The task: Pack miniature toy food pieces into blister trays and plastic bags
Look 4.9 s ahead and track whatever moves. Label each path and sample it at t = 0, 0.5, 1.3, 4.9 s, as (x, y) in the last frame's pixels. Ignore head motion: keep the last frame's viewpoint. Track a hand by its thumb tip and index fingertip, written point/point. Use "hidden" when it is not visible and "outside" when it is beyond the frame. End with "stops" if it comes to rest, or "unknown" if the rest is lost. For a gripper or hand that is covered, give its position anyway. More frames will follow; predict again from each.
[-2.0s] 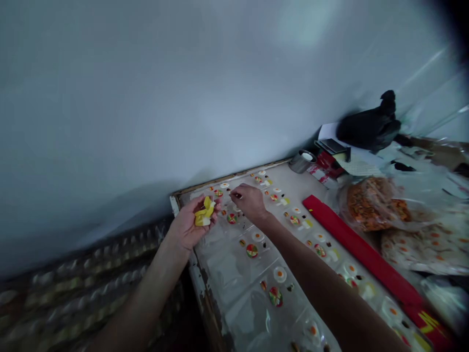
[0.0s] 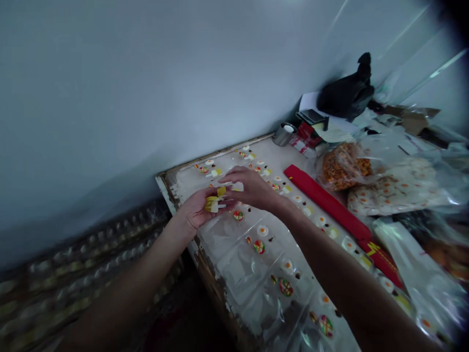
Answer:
handful of yellow toy popsicles: (213, 203) (216, 200) (248, 224) hidden
yellow toy popsicle: (236, 187) (252, 217) (228, 192) (228, 192)
left hand: (219, 191)/(228, 187) (213, 179)/(230, 179) (262, 202)/(273, 209) outside
right hand: (224, 191)/(219, 185) (259, 213)/(262, 211) (303, 215)/(300, 213) outside

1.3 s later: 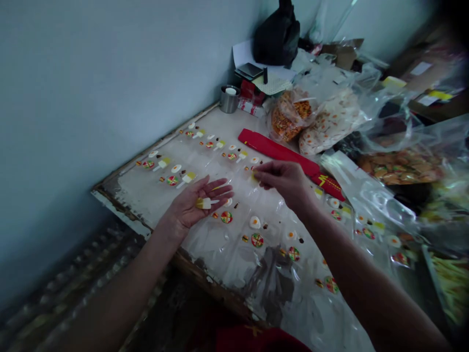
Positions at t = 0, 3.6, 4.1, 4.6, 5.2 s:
left hand: (211, 178)/(225, 180) outside outside outside outside
right hand: (247, 175)/(247, 174) outside outside outside outside

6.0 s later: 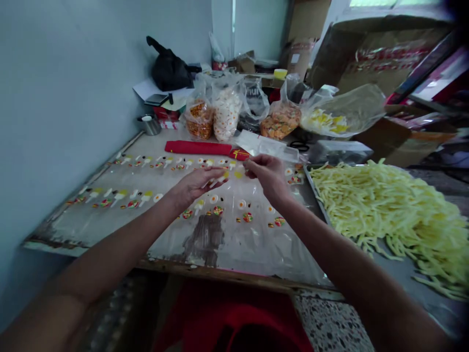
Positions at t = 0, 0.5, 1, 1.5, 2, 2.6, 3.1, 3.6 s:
handful of yellow toy popsicles: (222, 177) (212, 198) (234, 191) (248, 194) (268, 191) (288, 199) hidden hidden
yellow toy popsicle: (239, 174) (225, 200) hidden hidden hidden hidden hidden hidden
yellow toy popsicle: hidden hidden hidden hidden (298, 201) (291, 205) (286, 209) (286, 209)
yellow toy popsicle: hidden hidden hidden hidden hidden (296, 189) (327, 214) (320, 218)
left hand: (226, 174)/(224, 170) (220, 189)/(215, 188) (241, 182)/(242, 185) (244, 177)/(260, 187) (273, 183)/(276, 181) (299, 196)/(298, 172) (309, 229)/(313, 234) unknown
right hand: (244, 165)/(244, 168) (232, 207)/(225, 202) (259, 200)/(260, 197) (263, 186)/(265, 191) (293, 201)/(297, 199) (298, 189)/(298, 191) (330, 214)/(326, 207) (321, 215)/(318, 208)

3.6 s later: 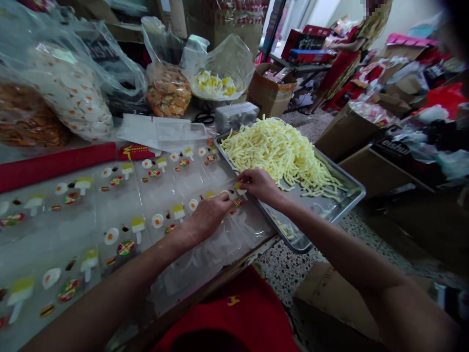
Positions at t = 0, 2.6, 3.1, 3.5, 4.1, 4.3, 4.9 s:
short stack of red fry cartons: (136, 153) (136, 153) (136, 153) (138, 154) (142, 153) (168, 175) (212, 193)

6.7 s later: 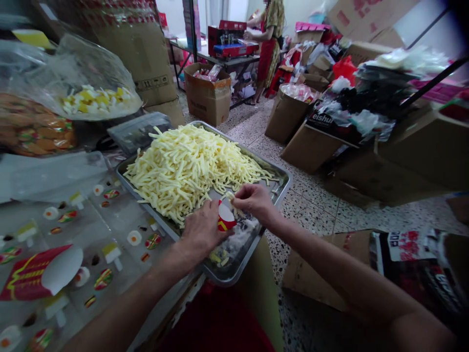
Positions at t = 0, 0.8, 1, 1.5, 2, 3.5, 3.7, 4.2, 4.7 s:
red fry carton: (226, 216) (215, 216) (204, 211) (178, 218) (173, 210) (196, 213) (187, 212) (199, 219) (190, 225)
pinch of yellow toy fries: hidden hidden hidden hidden hidden hidden (216, 195) (216, 203) (185, 226)
left hand: (229, 229)/(219, 206) (220, 224)/(217, 203) (214, 224)/(202, 194) (192, 232)/(174, 197) (187, 224)/(170, 190) (202, 224)/(196, 194) (193, 224)/(185, 192) (200, 233)/(197, 203) (200, 235)/(185, 208)
right hand: (233, 202)/(236, 202) (219, 216)/(220, 212) (220, 186)/(219, 186) (238, 190)/(237, 189) (230, 210)/(228, 212) (220, 186)/(229, 196) (214, 190)/(224, 192) (226, 208)/(227, 209) (189, 229)/(189, 235)

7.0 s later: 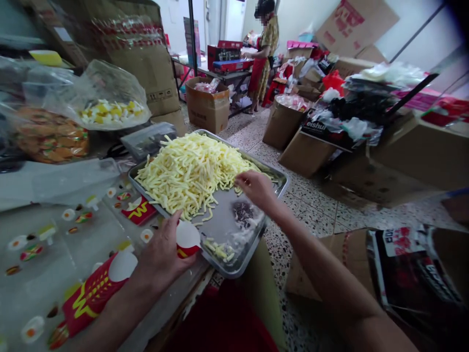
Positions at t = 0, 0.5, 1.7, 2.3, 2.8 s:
red fry carton: (187, 240) (185, 231) (175, 228) (202, 229) (214, 211)
pinch of yellow toy fries: hidden hidden (222, 225) (227, 216) (210, 205)
left hand: (193, 247)/(185, 211) (194, 237)/(184, 203) (190, 237)/(176, 202) (207, 241)/(201, 204) (219, 217)/(208, 190)
right hand: (233, 182)/(232, 183) (237, 207)/(228, 189) (229, 225)/(227, 227) (230, 219)/(228, 217) (217, 207)/(210, 209)

